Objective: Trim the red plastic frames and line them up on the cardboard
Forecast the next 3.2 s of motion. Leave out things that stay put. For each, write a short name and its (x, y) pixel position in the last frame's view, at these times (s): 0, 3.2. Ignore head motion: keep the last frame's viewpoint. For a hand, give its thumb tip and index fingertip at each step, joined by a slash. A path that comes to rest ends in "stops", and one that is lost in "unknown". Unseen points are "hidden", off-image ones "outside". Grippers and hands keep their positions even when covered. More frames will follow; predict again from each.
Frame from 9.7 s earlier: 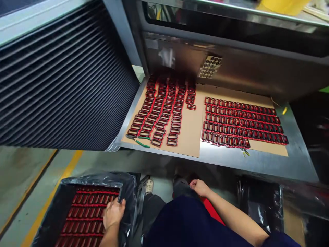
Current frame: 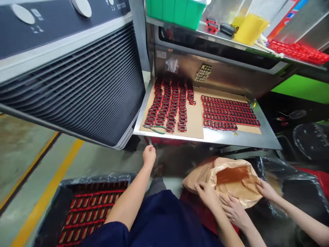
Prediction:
brown paper sack: (224, 182) (239, 177)
left hand: (157, 146)/(154, 144) (146, 115)/(144, 117)
right hand: (200, 175)/(201, 174) (199, 132)/(199, 135)

